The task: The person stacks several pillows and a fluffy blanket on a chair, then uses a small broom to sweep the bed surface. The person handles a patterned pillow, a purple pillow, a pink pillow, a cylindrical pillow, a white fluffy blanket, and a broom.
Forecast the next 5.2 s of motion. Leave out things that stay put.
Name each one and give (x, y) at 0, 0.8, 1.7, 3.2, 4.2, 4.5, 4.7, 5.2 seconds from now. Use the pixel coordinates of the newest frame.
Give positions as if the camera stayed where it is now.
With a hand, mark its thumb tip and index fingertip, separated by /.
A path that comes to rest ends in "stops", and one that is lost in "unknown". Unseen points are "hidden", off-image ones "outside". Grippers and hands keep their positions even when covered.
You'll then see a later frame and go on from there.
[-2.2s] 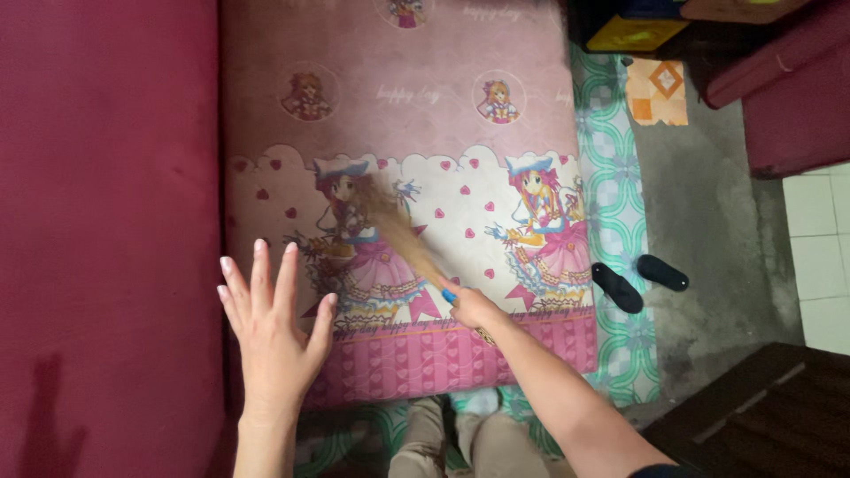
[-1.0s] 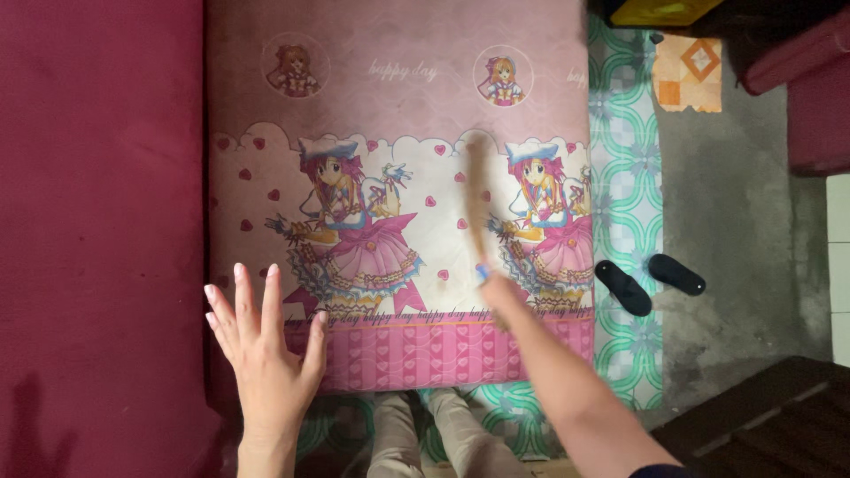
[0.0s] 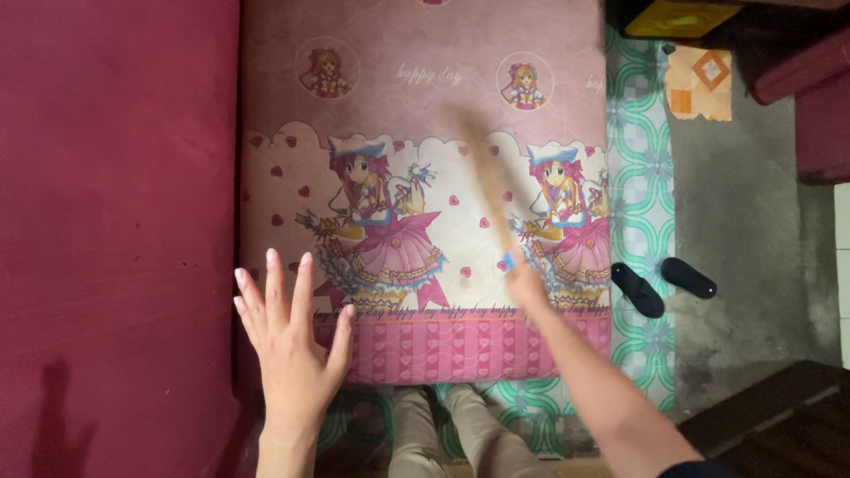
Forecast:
small stick broom with blue band: (495, 212) (514, 193) (411, 240) (432, 187) (454, 213) (461, 205) (525, 203) (492, 194)
left hand: (351, 311)/(303, 256) (363, 290)/(324, 237) (374, 286)/(336, 231) (378, 278)/(341, 225) (367, 288)/(328, 235) (365, 285)/(324, 231) (370, 286)/(328, 231) (387, 277)/(347, 222)
right hand: (506, 275)/(510, 250) (499, 237)/(510, 211) (448, 288)/(438, 252) (476, 243)/(465, 211) (468, 268)/(466, 240) (483, 268)/(483, 232) (507, 253)/(523, 224) (503, 259)/(506, 228)

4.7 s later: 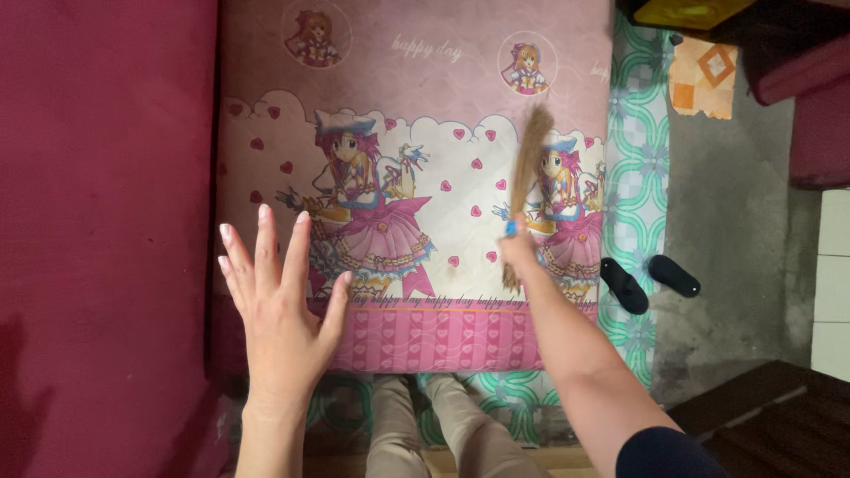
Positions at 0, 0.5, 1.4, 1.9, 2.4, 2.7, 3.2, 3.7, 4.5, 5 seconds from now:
small stick broom with blue band: (519, 193) (486, 181) (463, 191) (519, 176) (481, 158) (441, 175) (514, 171) (478, 165) (524, 167) (467, 167)
left hand: (349, 278)/(304, 216) (368, 269)/(325, 207) (362, 264)/(319, 203) (357, 261)/(314, 199) (352, 262)/(307, 200) (360, 268)/(314, 205) (364, 266)/(319, 202) (369, 267)/(325, 203) (377, 269)/(335, 206) (374, 274)/(332, 212)
right hand: (497, 243)/(516, 214) (493, 249)/(498, 217) (473, 252)/(473, 220) (499, 226)/(514, 194) (491, 227)/(494, 191) (462, 238)/(454, 205) (500, 221)/(510, 188) (487, 235)/(491, 196) (511, 217)/(523, 183) (484, 234)/(484, 195)

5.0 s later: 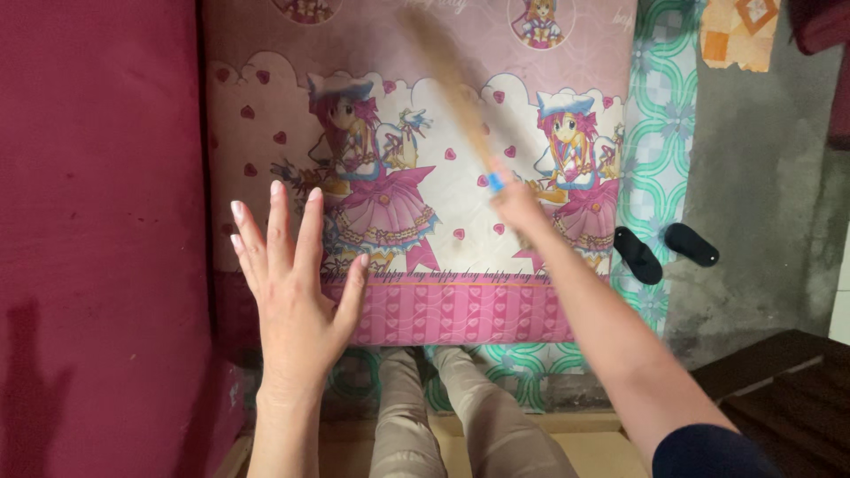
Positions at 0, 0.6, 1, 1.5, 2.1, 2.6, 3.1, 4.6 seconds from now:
small stick broom with blue band: (474, 130) (478, 118) (400, 165) (477, 132) (527, 126) (505, 122) (416, 146) (565, 152)
left hand: (365, 259)/(314, 192) (348, 261)/(294, 197) (348, 265)/(295, 200) (345, 267)/(292, 203) (341, 268)/(286, 203) (353, 265)/(301, 197) (362, 263)/(312, 195) (366, 266)/(318, 204)
right hand: (492, 203)/(492, 161) (496, 183)/(495, 142) (449, 223)/(434, 186) (480, 198)/(484, 160) (513, 180)/(524, 151) (497, 186)/(505, 145) (461, 217)/(455, 176) (543, 210)/(560, 174)

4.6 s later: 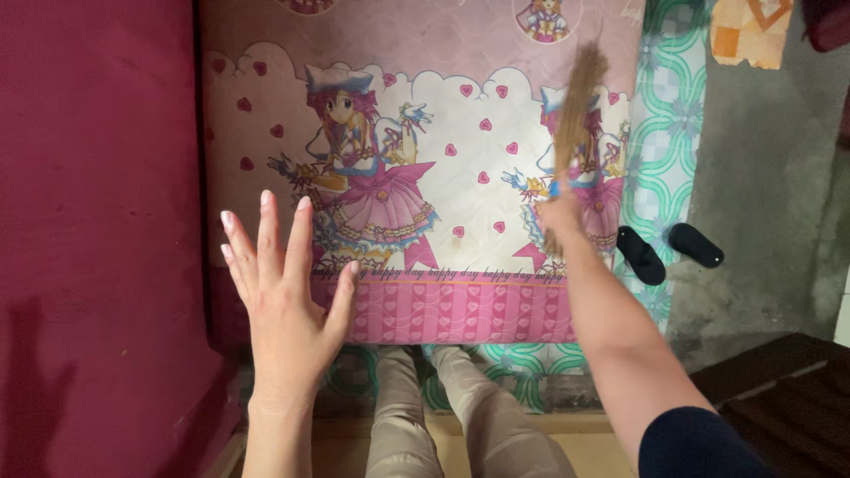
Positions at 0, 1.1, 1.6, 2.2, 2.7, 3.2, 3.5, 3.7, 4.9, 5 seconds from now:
small stick broom with blue band: (566, 149) (518, 154) (430, 177) (427, 163) (420, 170) (515, 148) (452, 149) (548, 138) (548, 144) (535, 155)
left hand: (356, 267)/(305, 202) (374, 270)/(323, 203) (370, 265)/(318, 198) (372, 267)/(324, 199) (361, 272)/(309, 205) (355, 289)/(301, 222) (363, 285)/(309, 216) (361, 283)/(309, 215) unknown
right hand: (542, 208)/(560, 171) (515, 229)/(523, 201) (478, 247)/(469, 212) (471, 231)/(463, 190) (471, 226)/(458, 192) (510, 208)/(518, 173) (489, 226)/(483, 185) (523, 197)/(540, 160) (528, 208)/(544, 169) (522, 215)/(532, 180)

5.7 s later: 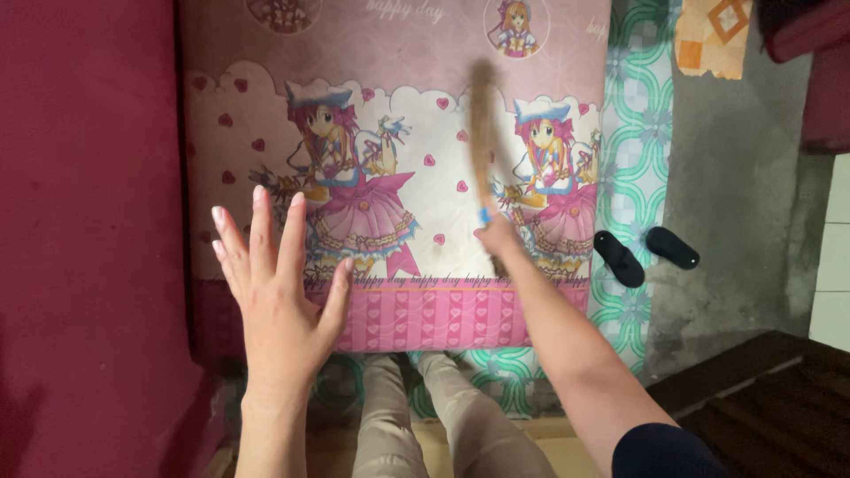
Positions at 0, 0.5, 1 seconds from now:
small stick broom with blue band: (481, 170) (541, 166) (459, 147)
right hand: (483, 230)/(489, 193) (514, 219)/(532, 188) (480, 221)/(480, 181)

